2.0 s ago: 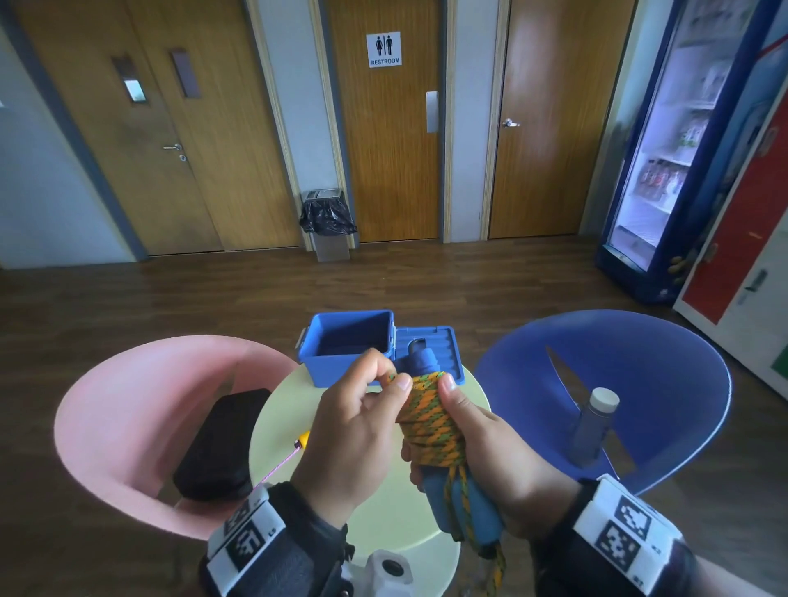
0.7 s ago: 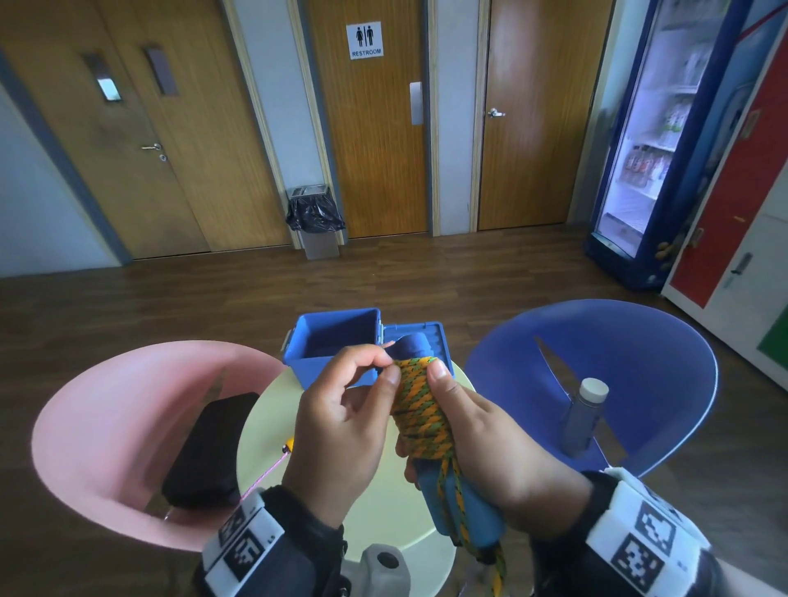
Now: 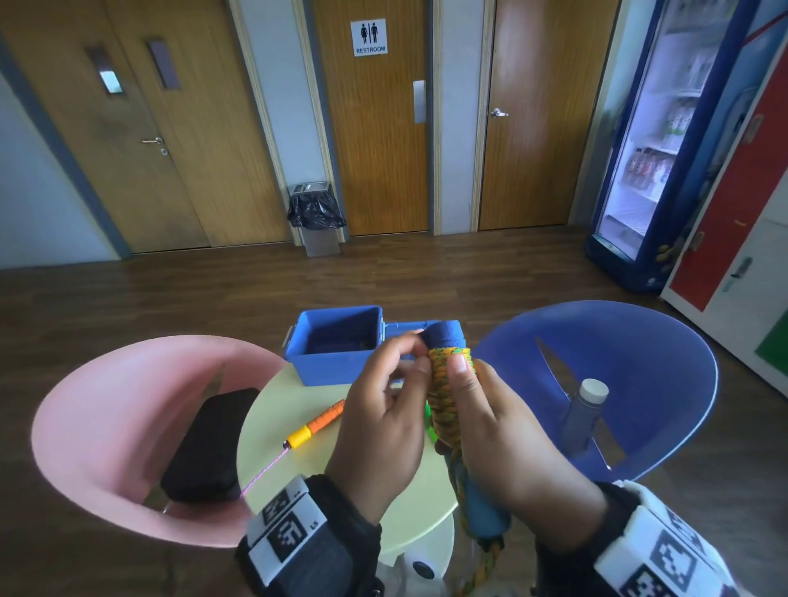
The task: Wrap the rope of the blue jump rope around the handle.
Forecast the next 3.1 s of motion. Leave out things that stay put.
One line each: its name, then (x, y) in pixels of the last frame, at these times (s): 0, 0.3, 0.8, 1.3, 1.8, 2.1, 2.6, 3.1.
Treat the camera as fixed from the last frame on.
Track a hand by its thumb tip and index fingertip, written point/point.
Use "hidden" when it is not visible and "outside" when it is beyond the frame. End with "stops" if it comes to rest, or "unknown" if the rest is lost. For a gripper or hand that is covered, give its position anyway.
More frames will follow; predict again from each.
blue jump rope with yellow-green cord: (448, 412) (445, 403) (437, 404) (431, 426) (431, 415) (431, 417) (426, 380) (395, 425)
left hand: (426, 361)/(437, 356) (421, 352)/(427, 353) (412, 360)/(423, 365) (394, 379)/(404, 385) (402, 371)/(405, 347) (409, 374)/(410, 351) (414, 380)/(406, 345) (369, 354)/(363, 361)
right hand: (454, 352)/(433, 393) (448, 342)/(433, 385) (432, 347)/(436, 390) (422, 353)/(413, 413) (422, 347)/(416, 391) (423, 348)/(417, 394) (416, 357)/(424, 395) (370, 401)/(360, 438)

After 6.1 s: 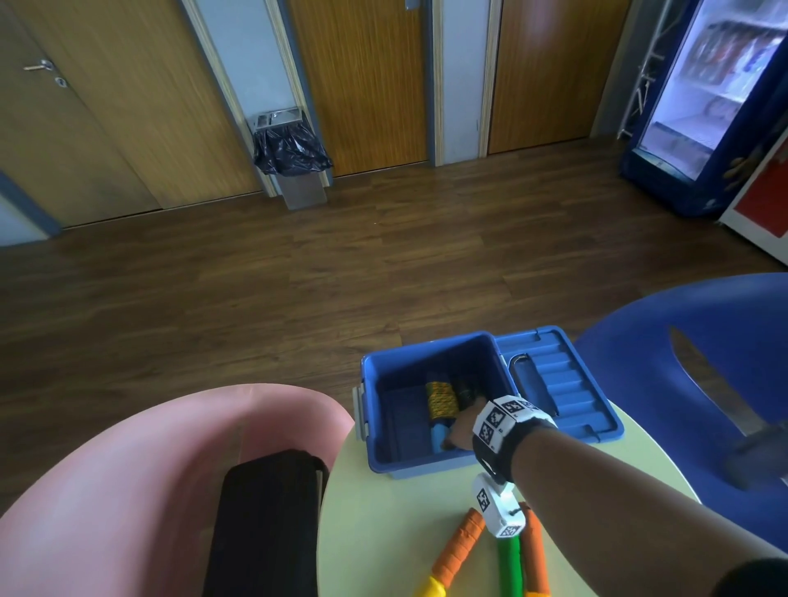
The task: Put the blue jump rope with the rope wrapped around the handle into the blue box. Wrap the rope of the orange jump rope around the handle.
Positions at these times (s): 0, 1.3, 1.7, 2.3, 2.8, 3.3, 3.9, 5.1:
orange jump rope with pink cord: (532, 554) (532, 554) (574, 558) (675, 568) outside outside outside outside

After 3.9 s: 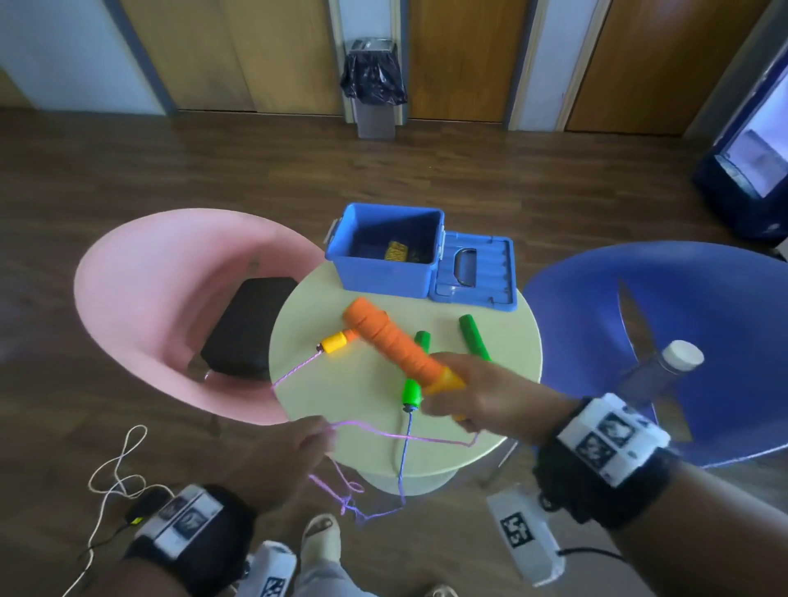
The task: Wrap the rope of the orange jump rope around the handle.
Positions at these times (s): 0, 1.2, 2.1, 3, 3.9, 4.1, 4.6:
orange jump rope with pink cord: (404, 350) (340, 342) (372, 259) (420, 219) (390, 210) (330, 290) (340, 241)
left hand: (333, 436)/(320, 457) (332, 352)/(335, 388) (358, 453)/(357, 455) (313, 479)/(314, 492) (288, 401)/(291, 430) (292, 360)/(297, 392) (271, 373)/(282, 383)
right hand: (420, 408)/(417, 390) (354, 401)/(341, 393) (344, 330)/(349, 326) (375, 293)/(385, 288) (346, 299)/(352, 291) (334, 368)/(325, 348) (291, 322)/(293, 314)

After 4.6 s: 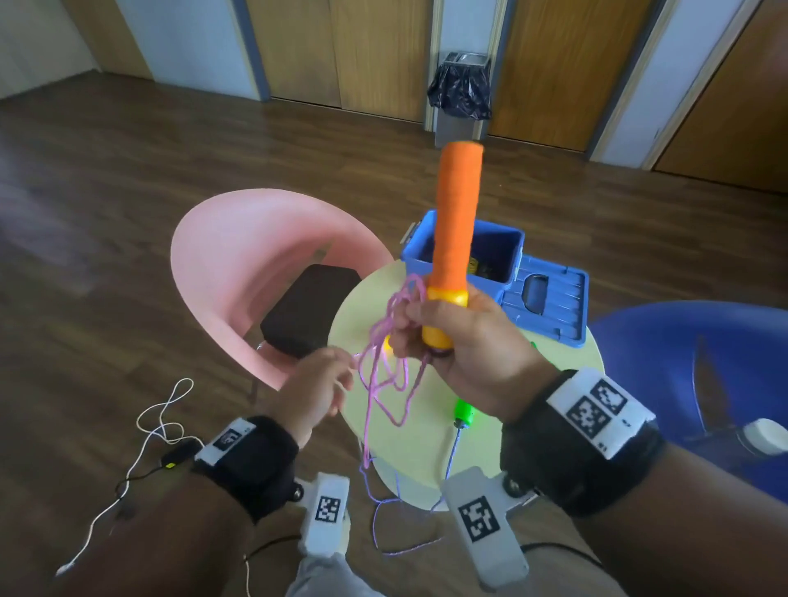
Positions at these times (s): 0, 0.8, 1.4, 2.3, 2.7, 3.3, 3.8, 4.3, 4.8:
orange jump rope with pink cord: (452, 246) (392, 311) (404, 263) (494, 223) (493, 238) (524, 290) (505, 271) (463, 260) (414, 292)
left hand: (349, 359)/(359, 370) (371, 284)/(370, 323) (328, 395)/(332, 399) (353, 418)/(346, 422) (381, 357)/(384, 363) (404, 366)/(417, 349) (380, 322)/(367, 324) (348, 313)/(351, 321) (329, 329)/(340, 336)
right hand: (406, 316)/(409, 309) (382, 374)/(366, 359) (376, 322)/(374, 314) (441, 273)/(436, 263) (431, 263)/(432, 257) (435, 278)/(440, 276) (445, 285)/(451, 286) (412, 282)/(421, 284) (389, 324)/(397, 332)

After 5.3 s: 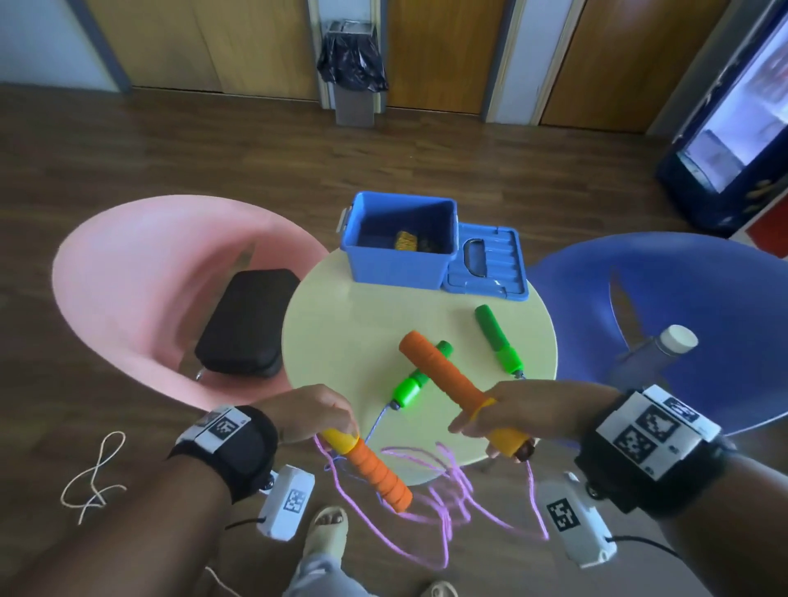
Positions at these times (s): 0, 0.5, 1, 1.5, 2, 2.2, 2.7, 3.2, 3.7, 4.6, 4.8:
orange jump rope with pink cord: (462, 391) (538, 341) (561, 315) (548, 349) (636, 291) (709, 299) (550, 374) (765, 268) (601, 342) outside outside
left hand: (357, 426)/(358, 436) (430, 360)/(433, 365) (514, 325)/(514, 307) (511, 366)/(527, 332) (477, 372)/(473, 385) (457, 403)/(439, 419) (521, 395)/(509, 414) (415, 398)/(406, 413) (514, 389)/(492, 415) (399, 443)/(395, 457) (370, 476)/(370, 494)
right hand: (462, 433)/(465, 437) (509, 354)/(500, 381) (539, 316)/(509, 330) (567, 382)/(587, 356) (613, 321)/(625, 307) (732, 273)/(691, 264) (568, 443)/(522, 414) (731, 273)/(724, 277) (595, 383)/(541, 347) (785, 261)/(774, 263) outside

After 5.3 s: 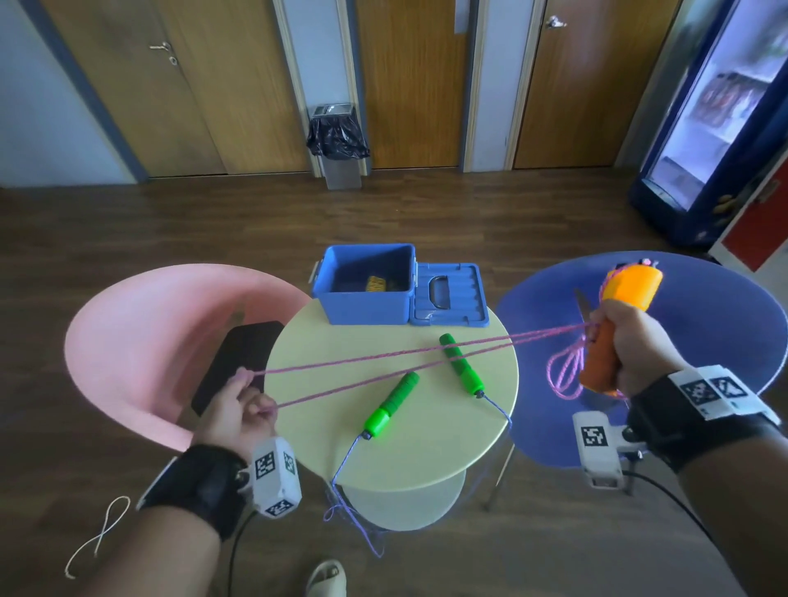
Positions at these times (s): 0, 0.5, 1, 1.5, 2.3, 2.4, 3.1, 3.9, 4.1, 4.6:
orange jump rope with pink cord: (618, 320) (621, 411) (584, 477) (580, 485) (560, 429) (537, 418) (463, 392) (449, 385) (449, 383) (452, 390)
left hand: (245, 368)/(249, 382) (272, 329)/(273, 340) (301, 297)/(319, 310) (316, 258)/(327, 266) (370, 417)/(370, 412) (393, 412)/(396, 402) (463, 355)/(461, 354) (439, 342)/(430, 366) (436, 341)/(426, 366) (430, 340)/(437, 366)
right hand: (593, 316)/(593, 322) (600, 421)/(606, 423) (565, 505)/(563, 503) (576, 506)/(581, 493) (568, 442)/(573, 425) (547, 435)/(548, 413) (480, 403)/(487, 380) (469, 410)/(468, 367) (470, 409)/(477, 375) (481, 406)/(489, 386)

